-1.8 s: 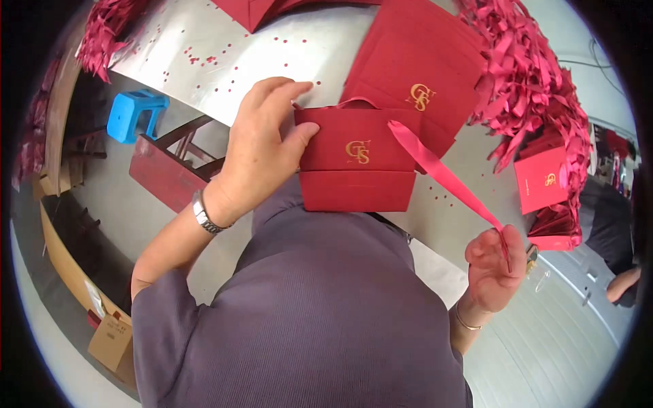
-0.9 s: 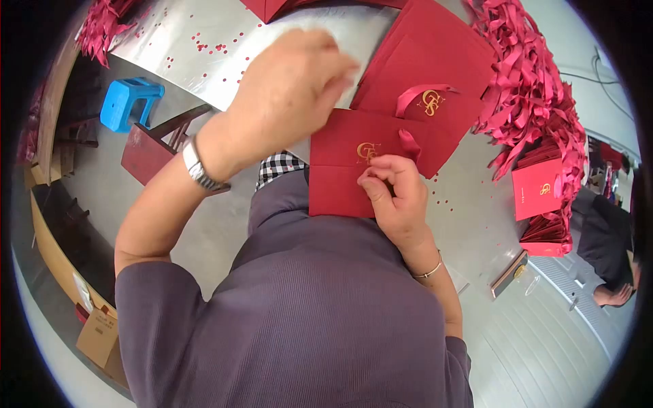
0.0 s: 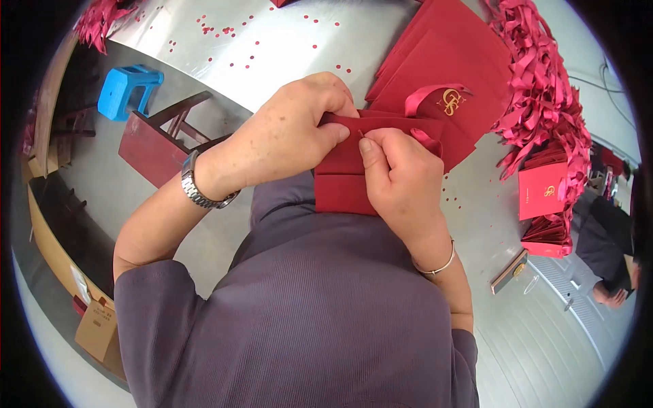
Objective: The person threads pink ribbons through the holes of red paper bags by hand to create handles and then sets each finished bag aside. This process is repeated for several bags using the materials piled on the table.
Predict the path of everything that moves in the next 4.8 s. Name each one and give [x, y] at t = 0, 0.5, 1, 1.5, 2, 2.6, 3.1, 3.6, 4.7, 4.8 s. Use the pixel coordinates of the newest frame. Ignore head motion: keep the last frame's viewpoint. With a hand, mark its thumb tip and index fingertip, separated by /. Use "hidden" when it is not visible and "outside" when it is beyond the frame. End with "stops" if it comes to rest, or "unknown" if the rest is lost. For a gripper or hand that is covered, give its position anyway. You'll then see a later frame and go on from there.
red paper bag with gold logo: [357, 165] [344, 168] [352, 166] [353, 170] [378, 154] [384, 159] [385, 160] [409, 166] [461, 173] [447, 174]
pink satin ribbon: [423, 137] [413, 92] [420, 86] [416, 88] [423, 144] [386, 139] [385, 118] [407, 128] [443, 126] [423, 89]
left hand: [337, 130]/[342, 119] [329, 123]/[339, 115] [330, 120]/[346, 109] [335, 119]/[351, 118] [345, 108]/[351, 105] [342, 57]/[349, 48] [327, 7]/[326, 8] [384, 123]/[388, 115] [442, 81]/[451, 68] [357, 40]/[364, 19]
right hand: [365, 140]/[372, 143] [352, 131]/[363, 141] [354, 130]/[370, 128] [343, 132]/[367, 125] [367, 188]/[369, 155] [367, 187]/[434, 141] [369, 188]/[433, 136] [448, 181]/[483, 149] [490, 177]/[491, 175] [484, 175]/[487, 174]

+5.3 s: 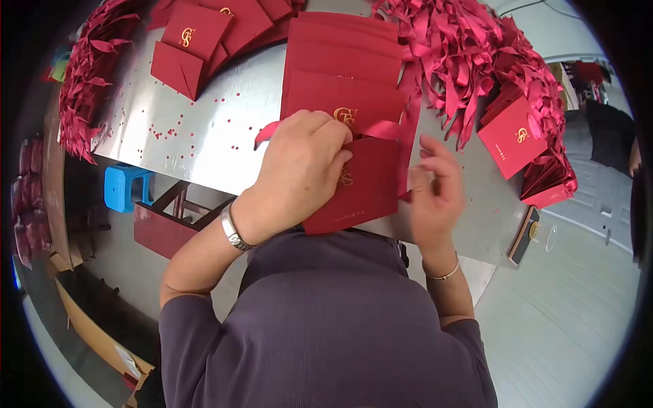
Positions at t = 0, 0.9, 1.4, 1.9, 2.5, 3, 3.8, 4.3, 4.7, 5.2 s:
red paper bag with gold logo: [354, 186] [339, 188] [340, 188] [338, 189] [333, 186] [332, 198] [332, 198] [340, 187] [337, 197] [327, 189]
pink satin ribbon: [380, 130] [360, 122] [349, 99] [342, 125] [335, 96] [325, 91] [326, 92] [316, 107] stops
pink satin ribbon: [407, 148] [398, 118] [411, 140] [394, 117] [353, 150] [347, 139] [381, 152] [335, 134] [336, 137] [404, 152]
left hand: [340, 153]/[342, 134] [335, 151]/[343, 137] [333, 157]/[347, 127] [328, 155]/[334, 143] [332, 154]/[341, 143] [326, 156]/[340, 140] [346, 157]/[354, 153] [302, 157]/[299, 149] [308, 186]/[310, 168] [292, 167]/[286, 162]
right hand: [408, 167]/[416, 162] [359, 149]/[362, 147] [410, 120]/[409, 104] [364, 152]/[365, 146] [355, 156]/[360, 152] [351, 147]/[351, 135] [360, 166]/[371, 152] [372, 158]/[375, 141] [379, 162]/[381, 124] [444, 203]/[441, 178]

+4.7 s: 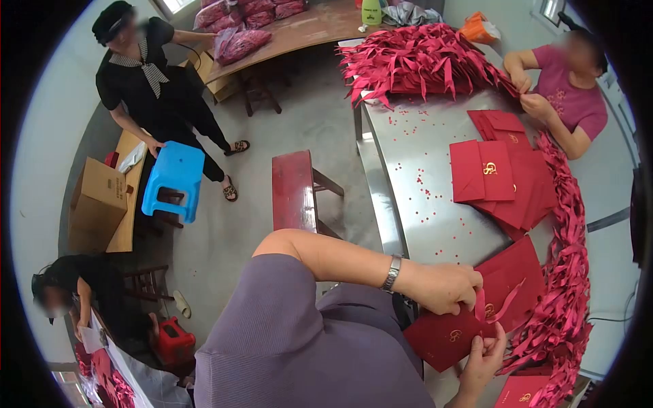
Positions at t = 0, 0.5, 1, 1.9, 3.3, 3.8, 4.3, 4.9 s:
red paper bag with gold logo: [449, 331] [452, 323] [448, 326] [442, 316] [438, 309] [432, 307] [437, 305] [438, 312]
pink satin ribbon: [481, 308] [482, 345] [488, 356] [444, 317] [478, 315] [478, 313] [477, 311] [478, 322]
left hand: [457, 314]/[467, 309] [454, 296]/[454, 290] [454, 298]/[454, 293] [443, 294]/[447, 291] [447, 285]/[449, 281] [439, 287]/[446, 284] [442, 283]/[445, 280] [448, 285]/[454, 287]
right hand: [478, 338]/[497, 323] [470, 387]/[482, 374] outside [453, 310]/[453, 312] [449, 302]/[452, 303] [449, 295]/[451, 303] [450, 294]/[458, 293] [446, 301]/[455, 301]

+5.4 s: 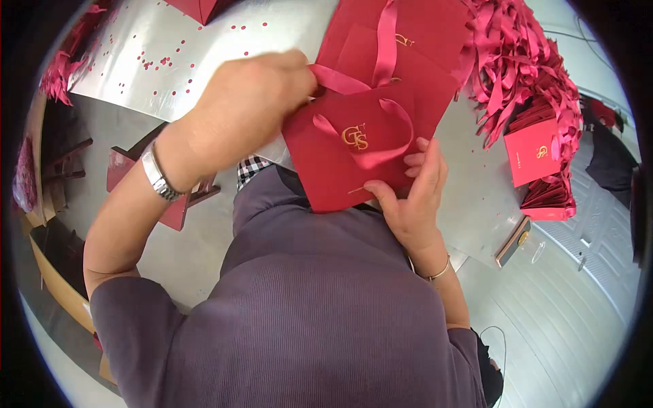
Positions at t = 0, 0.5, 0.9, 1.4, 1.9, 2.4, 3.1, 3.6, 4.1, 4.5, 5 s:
red paper bag with gold logo: [353, 146] [348, 145] [349, 145] [344, 145] [353, 139] [517, 175] [529, 157] [537, 170] stops
red paper bag with gold logo: [398, 80] [398, 80] [398, 80] [398, 80] [398, 80] [398, 80] [398, 80] [398, 80] [372, 125] [375, 145] [368, 143]
pink satin ribbon: [386, 49] [386, 49] [386, 49] [386, 49] [424, 54] [573, 201] [568, 164] [569, 164] hidden hidden hidden
pink satin ribbon: [386, 153] [345, 106] [352, 109] [349, 107] [391, 118] [555, 197] [556, 163] stops
pink satin ribbon: hidden hidden hidden hidden hidden hidden hidden [488, 91] [481, 86] [489, 118] [491, 103]
left hand: [283, 96]/[297, 88] [218, 33]/[221, 26] [309, 61]/[320, 47] [326, 30]/[330, 24] [285, 142]/[277, 135] [525, 179]/[530, 153] [525, 165]/[530, 146] [428, 48]/[451, 28] [388, 89]/[404, 72] [408, 109]/[408, 94] [402, 116]/[413, 99]
right hand: [367, 183]/[424, 135] [369, 182]/[405, 133] [368, 183]/[399, 140] [370, 185]/[393, 144] [377, 196]/[407, 157] [523, 220]/[532, 211] [521, 180]/[542, 189] [516, 191]/[542, 191] [447, 123]/[453, 112] [438, 150]/[443, 146] [423, 125]/[433, 122]

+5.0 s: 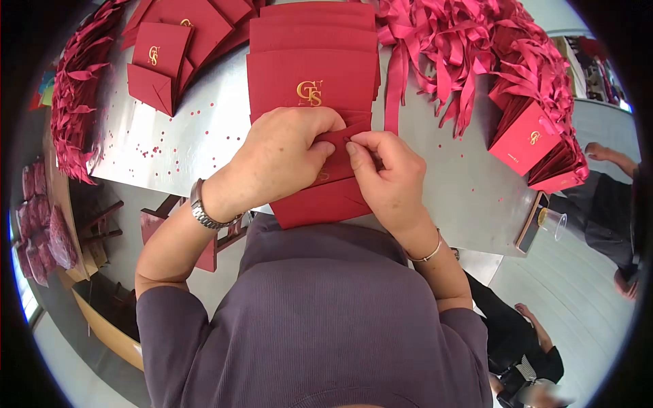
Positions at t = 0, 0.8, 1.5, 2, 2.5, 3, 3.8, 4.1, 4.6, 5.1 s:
red paper bag with gold logo: [324, 173] [322, 188] [317, 179] [319, 179] [325, 181] [326, 178] [313, 187] [311, 188] [302, 193] [311, 188]
pink satin ribbon: [393, 102] [393, 95] [312, 137] [307, 120] [365, 171] [409, 192] [342, 162] [336, 163] [328, 167] [320, 170]
left hand: [326, 147]/[334, 127] [324, 147]/[330, 139] [290, 107]/[288, 113] [251, 117]/[254, 90] [282, 172]/[272, 161] [274, 161]/[266, 152] [277, 169]/[275, 155] [275, 170]/[274, 154] [270, 170]/[268, 158] [261, 169]/[267, 157]
right hand: [350, 147]/[358, 141] [331, 148]/[341, 134] [331, 164]/[344, 138] [342, 156]/[349, 130] [373, 185]/[375, 133] [459, 292]/[485, 219] [293, 172]/[310, 177] [286, 168]/[305, 177] [279, 171]/[299, 181] [281, 173]/[296, 180]

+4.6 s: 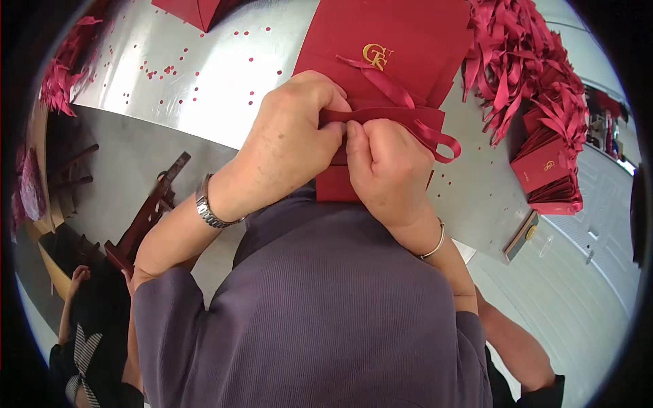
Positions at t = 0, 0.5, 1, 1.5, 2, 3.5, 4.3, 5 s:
red paper bag with gold logo: [344, 159] [349, 158] [347, 162] [350, 162] [353, 167] [350, 156] [356, 150] [380, 167]
pink satin ribbon: [441, 143] [436, 140] [435, 145] [436, 146] [440, 149] [380, 137] [372, 115] [377, 137]
left hand: [331, 124]/[334, 109] [316, 120]/[327, 108] [322, 127]/[330, 110] [324, 122]/[334, 107] [336, 128]/[338, 121] [309, 24]/[321, 12] [360, 20]/[372, 17] [304, 144]/[307, 134]
right hand: [347, 128]/[368, 146] [348, 131]/[365, 144] [345, 129]/[368, 146] [351, 130]/[369, 143] [353, 132]/[367, 147] [341, 167]/[346, 132] [342, 170]/[344, 152] [463, 137]/[472, 120]

